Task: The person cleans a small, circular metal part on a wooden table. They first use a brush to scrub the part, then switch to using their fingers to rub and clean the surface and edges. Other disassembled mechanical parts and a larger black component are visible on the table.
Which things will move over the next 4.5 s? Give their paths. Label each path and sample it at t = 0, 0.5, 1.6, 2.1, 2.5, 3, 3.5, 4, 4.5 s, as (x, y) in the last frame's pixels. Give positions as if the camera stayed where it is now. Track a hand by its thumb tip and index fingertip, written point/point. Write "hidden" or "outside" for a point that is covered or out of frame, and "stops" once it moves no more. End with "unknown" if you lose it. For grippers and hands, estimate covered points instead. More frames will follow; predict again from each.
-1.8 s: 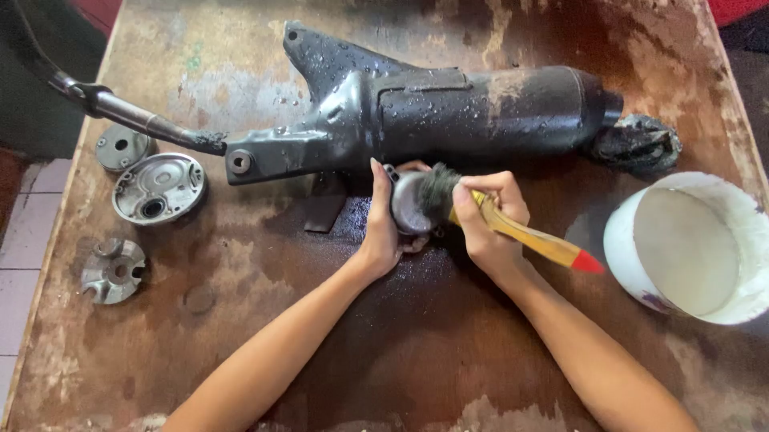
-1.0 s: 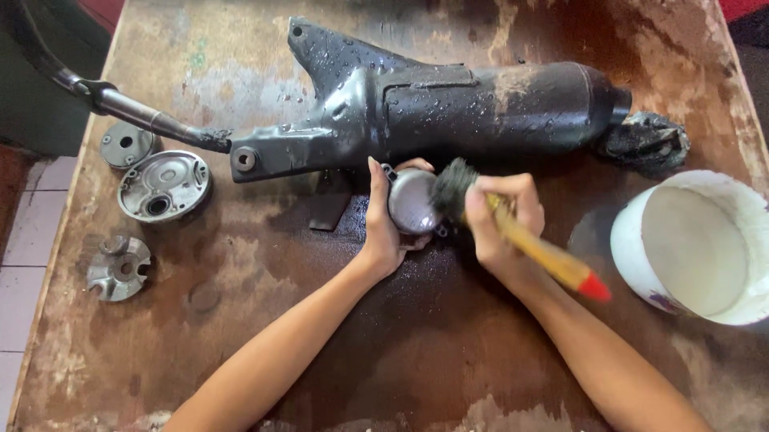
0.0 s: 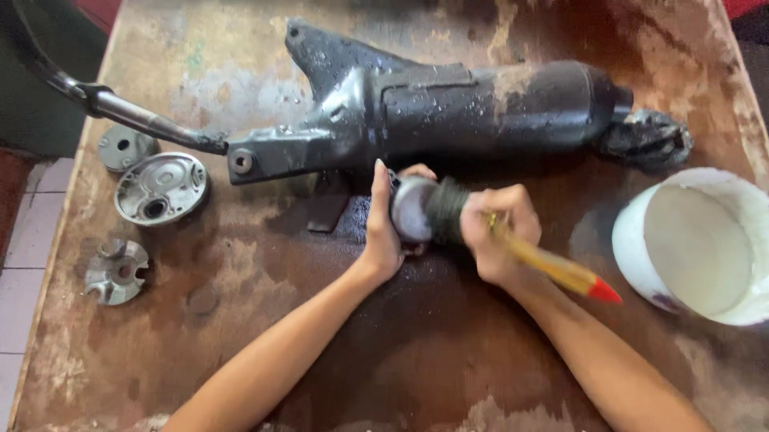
small round metal housing with tabs: (412, 210) (422, 213) (431, 214) (416, 215) (438, 203) (536, 166) (458, 219) (233, 250) (229, 262)
yellow paintbrush with red tip: (519, 246) (504, 267) (502, 270) (511, 214) (574, 138) (762, 35) (669, 96) hidden hidden
dark folded piece of sandpaper: (327, 206) (327, 206) (327, 206) (327, 206) (327, 206) (327, 206) (327, 206) (327, 206) (332, 231)
left hand: (376, 166)/(430, 181) (381, 173)/(432, 185) (394, 175)/(443, 188) (374, 176)/(428, 184) (417, 173)/(443, 164) (516, 118)/(543, 127) (441, 181)/(465, 183) (181, 225)/(226, 209) (174, 239)/(227, 221)
right hand: (466, 212)/(481, 205) (448, 234)/(455, 229) (451, 238)/(461, 225) (463, 188)/(472, 179) (492, 171)/(502, 144) (701, 33)/(717, 36) (662, 92)/(687, 103) (349, 241)/(304, 217) (351, 237)/(317, 221)

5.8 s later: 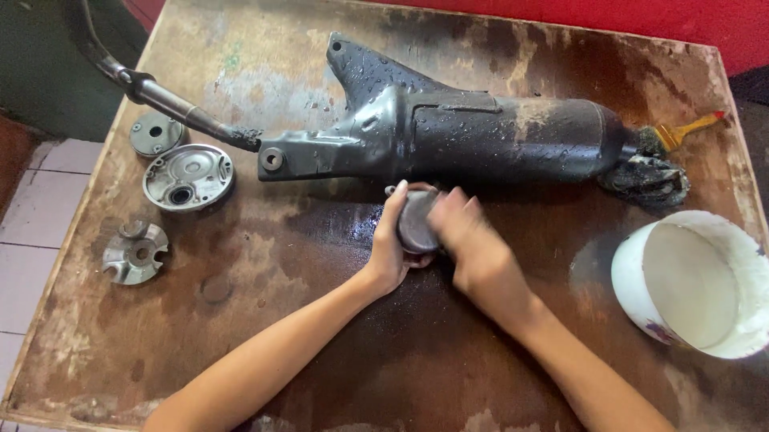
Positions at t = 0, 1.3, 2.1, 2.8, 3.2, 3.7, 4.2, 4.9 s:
left hand: (397, 188)/(434, 196) (401, 181)/(435, 187) (386, 177)/(439, 186) (394, 182)/(444, 188) (401, 183)/(447, 188) (393, 184)/(441, 191) (395, 184)/(445, 196) (387, 179)/(439, 190)
right hand: (459, 241)/(434, 208) (458, 241)/(432, 212) (438, 252)/(430, 218) (435, 241)/(442, 211) (449, 216)/(450, 193) (446, 237)/(439, 217) (448, 237)/(436, 217) (457, 232)/(437, 209)

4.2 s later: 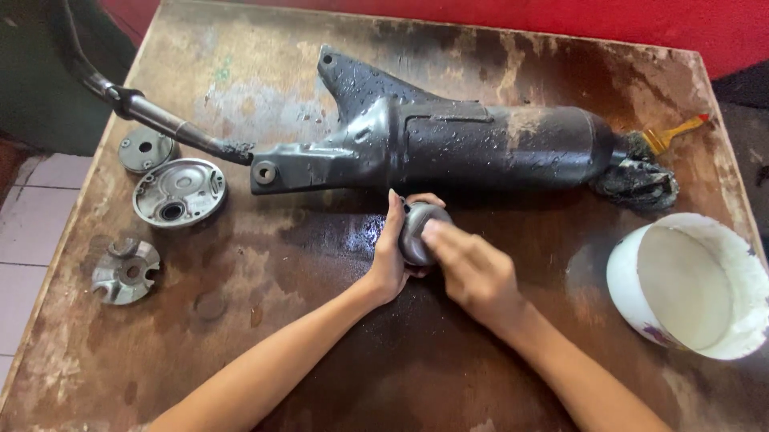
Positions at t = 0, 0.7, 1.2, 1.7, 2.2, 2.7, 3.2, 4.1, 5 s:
left hand: (387, 195)/(438, 206) (379, 190)/(432, 199) (385, 189)/(432, 198) (387, 195)/(437, 210) (360, 188)/(420, 194) (367, 190)/(425, 199) (357, 194)/(418, 198) (374, 199)/(439, 196) (377, 202)/(436, 188)
right hand: (443, 247)/(430, 228) (451, 242)/(430, 219) (441, 251)/(424, 233) (453, 248)/(436, 231) (438, 259)/(417, 241) (439, 266)/(416, 252) (446, 248)/(427, 231) (439, 262)/(423, 245) (447, 255)/(430, 236)

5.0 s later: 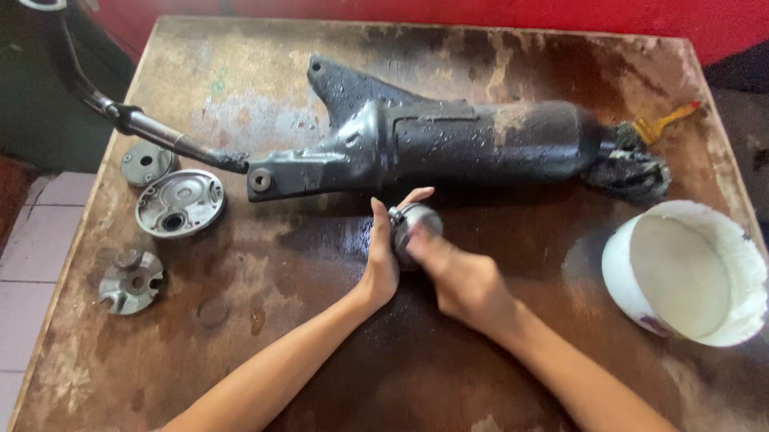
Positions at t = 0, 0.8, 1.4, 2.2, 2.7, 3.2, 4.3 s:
small round metal housing with tabs: (416, 229) (419, 239) (417, 235) (416, 233) (416, 238) (405, 225) (408, 256)
dark folded piece of sandpaper: hidden (439, 207) (419, 248) (435, 227) (439, 220) (422, 234) hidden
left hand: (370, 205)/(429, 190) (398, 218)/(432, 208) (392, 211)/(421, 189) (394, 211)/(411, 195) (394, 217)/(410, 199) (379, 207)/(410, 184) (413, 221)/(414, 165)
right hand: (441, 254)/(423, 236) (447, 245)/(435, 225) (443, 254)/(425, 239) (448, 254)/(431, 240) (450, 252)/(439, 235) (437, 254)/(424, 238) (443, 274)/(430, 263)

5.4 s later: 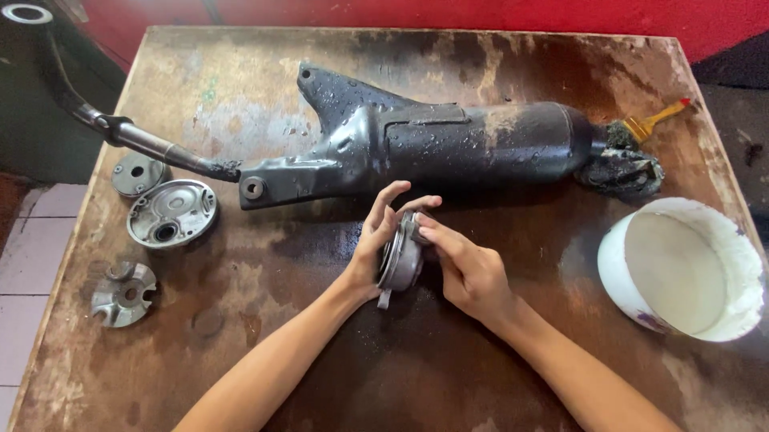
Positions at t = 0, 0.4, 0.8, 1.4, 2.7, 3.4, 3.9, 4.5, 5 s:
small round metal housing with tabs: (402, 256) (401, 253) (398, 253) (400, 251) (413, 231) (422, 234) (408, 219) (408, 231) (412, 229)
dark folded piece of sandpaper: (422, 230) hidden hidden hidden (435, 225) (451, 222) (432, 213) (431, 225) (425, 227)
left hand: (384, 209)/(409, 181) (387, 204)/(417, 190) (386, 203)/(423, 192) (384, 198)/(409, 214) (375, 201)/(417, 205) (406, 194)/(435, 238) (385, 191)/(420, 222) (398, 198)/(419, 213) (398, 201)/(425, 224)
right hand: (434, 261)/(418, 247) (430, 265)/(411, 256) (436, 270)/(419, 258) (431, 266)/(413, 257) (434, 239)/(435, 210) (446, 237)/(446, 213) (439, 245)/(424, 232) (440, 238)/(433, 223) (445, 239)/(429, 224)

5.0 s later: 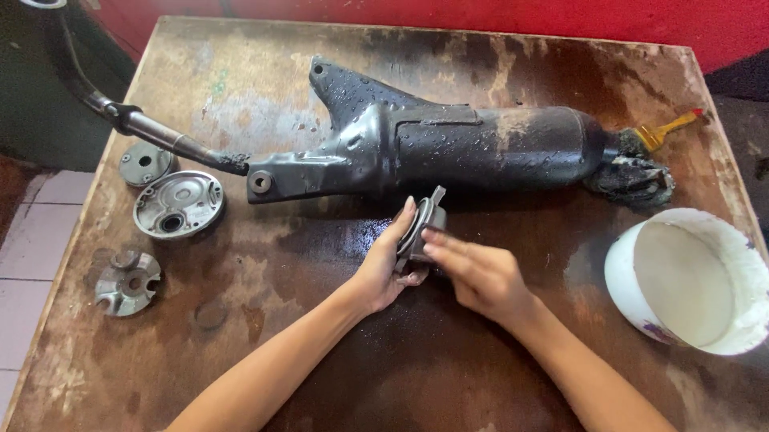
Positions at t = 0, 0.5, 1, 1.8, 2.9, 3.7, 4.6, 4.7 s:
dark folded piece of sandpaper: (434, 228) (423, 244) (445, 219) (440, 209) (418, 223) (437, 221) (430, 207) (419, 229)
left hand: (406, 201)/(432, 225) (406, 200)/(433, 216) (402, 202)/(410, 202) (379, 193)/(416, 188) (383, 197)/(419, 188) (372, 197)/(410, 187) (389, 200)/(428, 196) (383, 202)/(420, 193)
right hand: (453, 241)/(439, 225) (445, 256)/(421, 241) (453, 247)/(440, 231) (452, 233)/(448, 208) (440, 253)/(424, 227) (453, 254)/(429, 232) (443, 245)/(422, 222) (439, 257)/(420, 233)

